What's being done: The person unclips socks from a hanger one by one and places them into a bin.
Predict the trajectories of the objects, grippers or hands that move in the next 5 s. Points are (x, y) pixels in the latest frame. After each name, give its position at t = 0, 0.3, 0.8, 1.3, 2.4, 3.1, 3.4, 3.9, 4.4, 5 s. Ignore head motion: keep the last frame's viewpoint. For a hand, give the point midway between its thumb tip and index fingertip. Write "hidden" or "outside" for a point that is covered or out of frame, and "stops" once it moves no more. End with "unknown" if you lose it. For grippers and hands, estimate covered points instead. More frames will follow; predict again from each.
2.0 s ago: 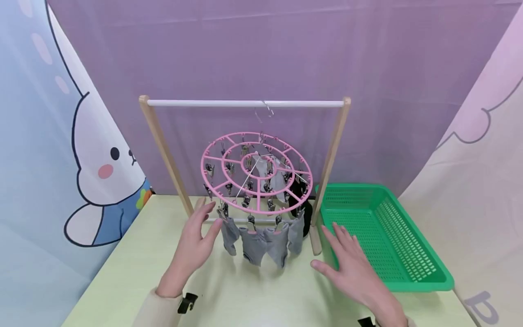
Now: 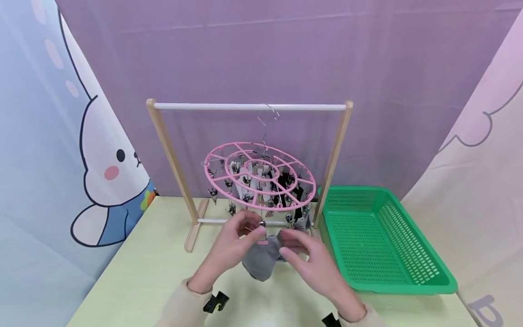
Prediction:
dark gray sock: (260, 260) (265, 260) (269, 264) (272, 263) (309, 246) (358, 223) (367, 226) (370, 249) (364, 262) (364, 262)
left hand: (261, 226) (266, 226) (270, 225) (269, 226) (250, 222) (235, 215) stops
right hand: (279, 241) (277, 241) (278, 245) (275, 245) (318, 232) (371, 210) (380, 213) (378, 234) (377, 238) (338, 226)

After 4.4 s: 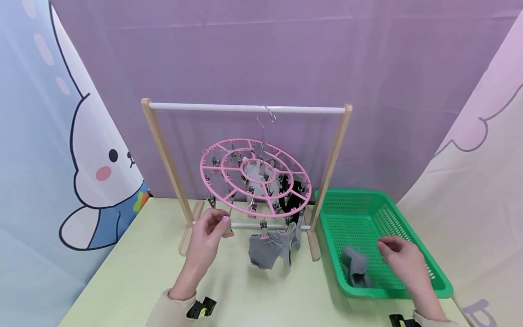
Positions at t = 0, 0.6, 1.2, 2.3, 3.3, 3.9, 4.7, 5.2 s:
dark gray sock: (264, 251) (264, 251) (264, 251) (264, 258) (267, 264) (264, 265) (277, 268) (294, 259)
left hand: (227, 217) (228, 217) (228, 216) (228, 215) (262, 228) (261, 234) (253, 228) (248, 227)
right hand: (375, 241) (336, 230) (287, 237) (267, 245) (266, 250) (264, 250) (276, 254) (298, 242)

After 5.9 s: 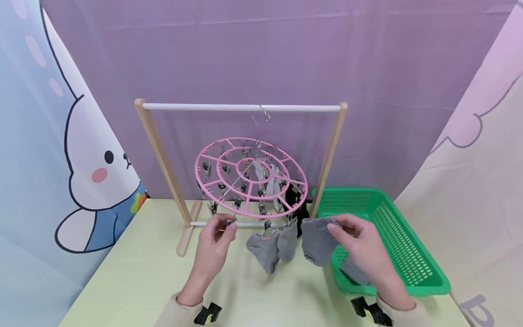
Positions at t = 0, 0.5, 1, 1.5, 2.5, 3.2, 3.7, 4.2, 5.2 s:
dark gray sock: (320, 240) (346, 233) (360, 246) (361, 258) hidden (360, 265) stops
light gray sock: (265, 251) (265, 251) (265, 251) (265, 251) (265, 251) (265, 251) (256, 252) (255, 258) (256, 270)
left hand: (234, 223) (228, 220) (224, 219) stops
right hand: (326, 223) (359, 216) (369, 228) (369, 244) (315, 235) (274, 237) (264, 237) (257, 243) (253, 257)

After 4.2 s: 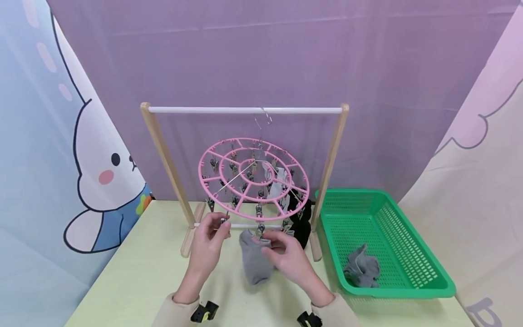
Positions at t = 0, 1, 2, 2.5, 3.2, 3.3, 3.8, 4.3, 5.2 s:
light gray sock: (256, 258) (257, 269) (259, 276) (258, 275) (273, 271) (276, 271) (294, 265) (326, 251) (377, 236)
left hand: (227, 220) (227, 221) (259, 230) (257, 234) (247, 228) (245, 227) (239, 225) (233, 223) (228, 222)
right hand: (260, 244) (256, 257) (258, 262) (259, 263) (275, 266) (276, 265) (297, 258) (327, 240) (370, 227)

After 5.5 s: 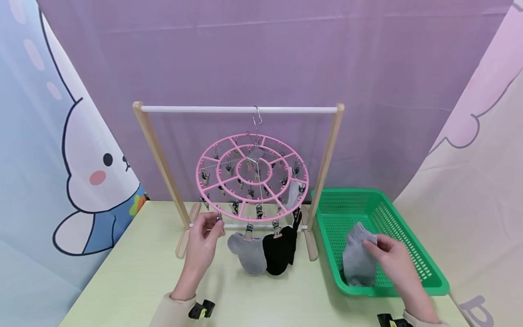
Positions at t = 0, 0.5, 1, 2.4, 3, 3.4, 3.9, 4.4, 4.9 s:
light gray sock: (360, 254) (320, 275) stops
light gray ankle sock: (248, 253) (248, 253) (248, 253) (244, 258) (243, 258) (242, 268) (242, 270) (243, 276) (242, 278)
left hand: (219, 220) (217, 217) (215, 217) (217, 217) (219, 219) (219, 217) (213, 218) (238, 231) (248, 231)
right hand: (364, 245) (366, 245) (330, 242) (260, 244) (250, 251) (248, 260) (248, 264) stops

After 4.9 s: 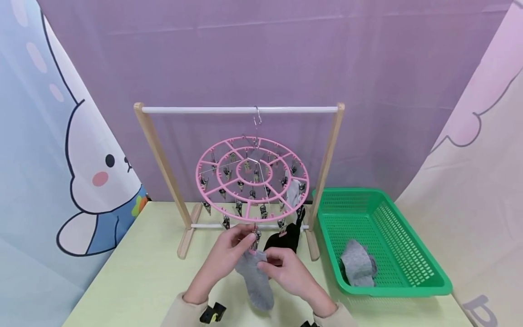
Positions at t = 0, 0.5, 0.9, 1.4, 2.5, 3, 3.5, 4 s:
light gray ankle sock: (257, 279) (256, 278) (256, 278) (259, 283) (294, 264) (318, 250) (347, 237) (355, 250)
left hand: (254, 232) (256, 237) (256, 240) (251, 238) (240, 231) (236, 226) (232, 226) (232, 226)
right hand: (258, 269) (257, 265) (256, 266) (257, 272) (297, 252) (325, 238) (358, 226) (362, 239)

